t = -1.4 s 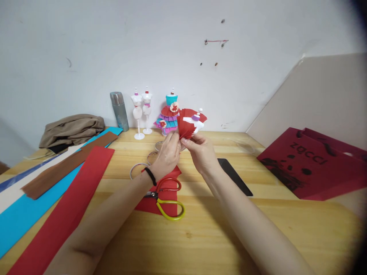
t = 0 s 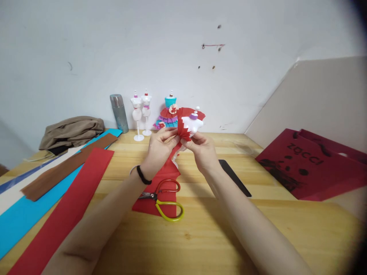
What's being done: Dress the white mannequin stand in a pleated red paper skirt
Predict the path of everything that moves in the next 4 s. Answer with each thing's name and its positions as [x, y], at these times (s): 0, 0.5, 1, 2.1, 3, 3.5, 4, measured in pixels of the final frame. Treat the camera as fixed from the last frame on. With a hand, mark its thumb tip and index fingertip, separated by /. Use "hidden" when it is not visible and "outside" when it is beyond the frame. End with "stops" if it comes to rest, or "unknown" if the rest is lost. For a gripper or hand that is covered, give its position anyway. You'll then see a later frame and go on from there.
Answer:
left hand: [181, 136]/[184, 134] [174, 142]/[183, 143] [180, 143]/[188, 134] [183, 138]/[188, 141] [175, 132]/[181, 130] [159, 128]/[163, 131] unknown
right hand: [180, 140]/[181, 135] [180, 142]/[180, 137] [182, 139]/[183, 135] [184, 136]/[184, 134] [184, 137]/[184, 135] [188, 134]/[189, 133] [188, 135]/[189, 131]

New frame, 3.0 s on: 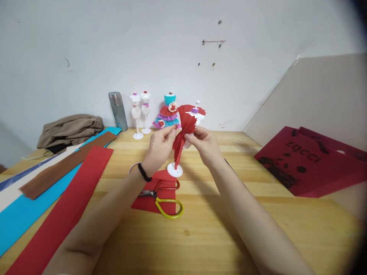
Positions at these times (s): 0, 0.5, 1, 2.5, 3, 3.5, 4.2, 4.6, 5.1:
short red paper sheet: [158, 188] [158, 188] hidden [151, 174] [146, 171] [141, 161] [137, 160] [135, 160] [119, 145]
scissors with red and yellow handles: [159, 196] [159, 196] [159, 196] [159, 196] [159, 196] [159, 196] [157, 192] [160, 196] [159, 208]
left hand: [174, 129]/[180, 127] [158, 126]/[162, 129] unknown
right hand: [183, 135]/[183, 133] [188, 132]/[188, 130] [188, 132]/[188, 129] [183, 136]/[185, 127] [180, 141]/[180, 135] [186, 138]/[181, 140] [173, 197]/[169, 189] [178, 193]/[175, 193] [177, 198]/[174, 201]

